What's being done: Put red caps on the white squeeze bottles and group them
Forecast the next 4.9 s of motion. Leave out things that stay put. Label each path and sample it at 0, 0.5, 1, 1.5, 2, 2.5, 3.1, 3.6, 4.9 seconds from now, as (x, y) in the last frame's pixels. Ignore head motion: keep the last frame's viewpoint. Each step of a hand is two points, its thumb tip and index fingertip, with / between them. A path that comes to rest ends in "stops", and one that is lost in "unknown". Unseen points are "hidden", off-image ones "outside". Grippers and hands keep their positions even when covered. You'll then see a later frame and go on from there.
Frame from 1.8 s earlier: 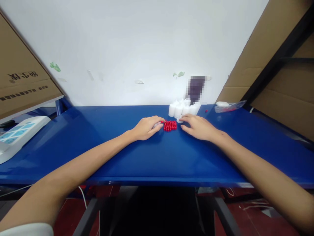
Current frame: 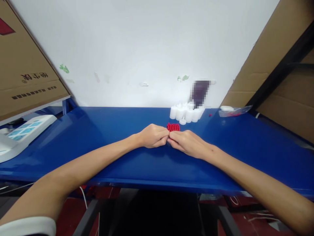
white squeeze bottle: (160, 132) (160, 131) (159, 128) (159, 127) (159, 127) (159, 127) (159, 127) (159, 127) (186, 117)
left hand: (167, 137)/(162, 141) (160, 130)/(162, 133) (160, 126)/(161, 131) (161, 126)/(162, 131) (161, 126)/(162, 131) (161, 126)/(162, 131) (161, 126)/(162, 131) (161, 126)/(162, 131) (164, 120)/(168, 121)
right hand: (168, 141)/(175, 145) (176, 131)/(184, 138) (181, 136)/(186, 138) (179, 137)/(184, 139) (179, 137)/(181, 138) (178, 137)/(180, 138) (178, 134)/(179, 137) (179, 135)/(178, 136) (190, 117)/(182, 114)

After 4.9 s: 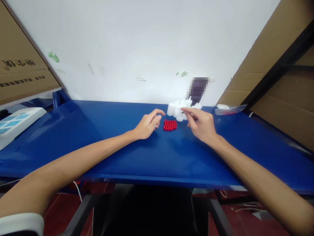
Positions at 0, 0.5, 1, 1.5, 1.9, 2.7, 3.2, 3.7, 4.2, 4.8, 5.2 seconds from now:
white squeeze bottle: (184, 113) (182, 115) (178, 118) (176, 118) (183, 115) hidden hidden hidden hidden hidden hidden
left hand: (161, 116)/(165, 117) (158, 113)/(158, 123) (157, 113)/(157, 124) (158, 116)/(158, 126) (159, 114)/(158, 126) (159, 114)/(159, 126) (160, 116)/(159, 127) stops
right hand: (187, 113)/(179, 110) (186, 116)/(181, 110) (183, 119)/(178, 116) (180, 122)/(175, 118) (182, 116)/(180, 114) (191, 111)/(183, 107) (189, 110)/(184, 108) (189, 110)/(184, 107) (191, 111)/(185, 110) (183, 121)/(178, 108) (182, 124)/(179, 109)

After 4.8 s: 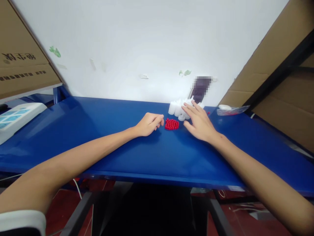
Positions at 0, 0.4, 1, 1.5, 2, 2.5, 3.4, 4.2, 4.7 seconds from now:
left hand: (163, 115)/(162, 127) (163, 115)/(162, 127) (163, 115)/(164, 125) (164, 116)/(164, 126) (164, 116)/(164, 126) (164, 116)/(164, 126) (170, 130)/(175, 124) (172, 137)/(177, 126) (165, 130)/(163, 129)
right hand: (185, 121)/(181, 107) (184, 124)/(181, 108) (188, 119)/(180, 115) (186, 120)/(181, 118) (186, 119)/(183, 114) (186, 119)/(183, 113) (170, 135)/(168, 131) (168, 137)/(169, 137) (173, 133)/(180, 139)

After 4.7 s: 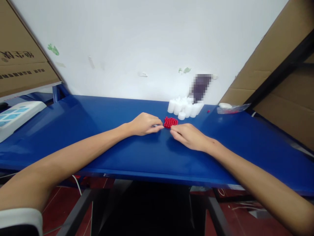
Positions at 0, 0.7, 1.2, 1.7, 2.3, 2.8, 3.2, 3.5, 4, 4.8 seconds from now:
white squeeze bottle: (156, 126) (154, 122) (154, 122) (155, 122) (155, 122) (163, 124) (163, 129) (166, 126) (188, 111) (188, 111)
left hand: (164, 128)/(162, 128) (161, 121)/(157, 128) (161, 122)/(157, 128) (162, 122)/(157, 128) (162, 122)/(157, 128) (168, 121)/(169, 122) (169, 122)/(172, 122) (168, 119)/(173, 120) (166, 119)/(168, 122) (168, 126)/(167, 133)
right hand: (171, 132)/(178, 138) (179, 133)/(183, 133) (178, 131)/(181, 132) (178, 130)/(181, 131) (176, 129)/(182, 131) (170, 135)/(169, 137) (173, 133)/(164, 132) (177, 127)/(170, 127) (193, 110)/(188, 109) (188, 111)/(182, 108)

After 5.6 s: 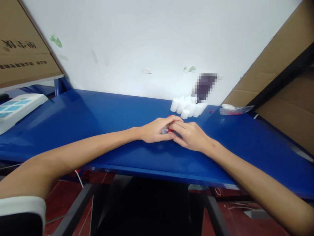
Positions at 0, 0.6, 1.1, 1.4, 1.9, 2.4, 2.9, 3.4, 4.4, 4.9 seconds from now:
white squeeze bottle: (164, 130) (166, 131) (166, 130) (159, 119) (160, 121) (159, 121) (159, 121) (159, 121) (171, 113) (192, 109)
small red cap: (170, 130) (174, 132) (178, 130) (180, 129) (184, 128) (182, 126) (181, 125) (181, 124) hidden hidden
left hand: (177, 138)/(185, 124) (170, 136)/(184, 129) (166, 131)/(178, 128) (161, 120)/(165, 121) (163, 121)/(165, 123) (162, 122)/(164, 124) (163, 122)/(165, 124) (163, 123)/(165, 124) (165, 119)/(169, 109) (158, 119)/(158, 124)
right hand: (171, 134)/(170, 132) (173, 134)/(176, 137) (176, 134)/(181, 140) (187, 125)/(191, 129) (185, 130)/(188, 131) (184, 129)/(185, 130) (182, 128)/(184, 129) (183, 127)/(185, 127) (184, 120)/(175, 110) (195, 113)/(189, 104)

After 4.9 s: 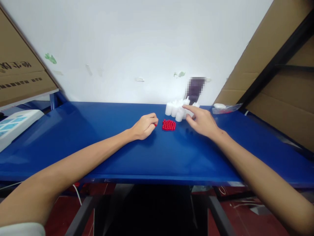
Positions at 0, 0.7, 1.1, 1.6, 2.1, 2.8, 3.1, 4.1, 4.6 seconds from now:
small red cap: (156, 125) (163, 128) (167, 130) (167, 132) (171, 131) (175, 129) stops
left hand: (154, 125)/(154, 129) (161, 125)/(164, 124) (164, 133)/(166, 129) (164, 133)/(165, 132) (164, 134)/(165, 133) (162, 128)/(165, 128) stops
right hand: (188, 116)/(182, 107) (179, 121)/(174, 118) (166, 132)/(168, 130) (166, 133)/(170, 135) (166, 134)/(171, 136) (177, 125)/(184, 132) (178, 130)/(180, 132) (179, 133)/(181, 134) (177, 132)/(178, 133)

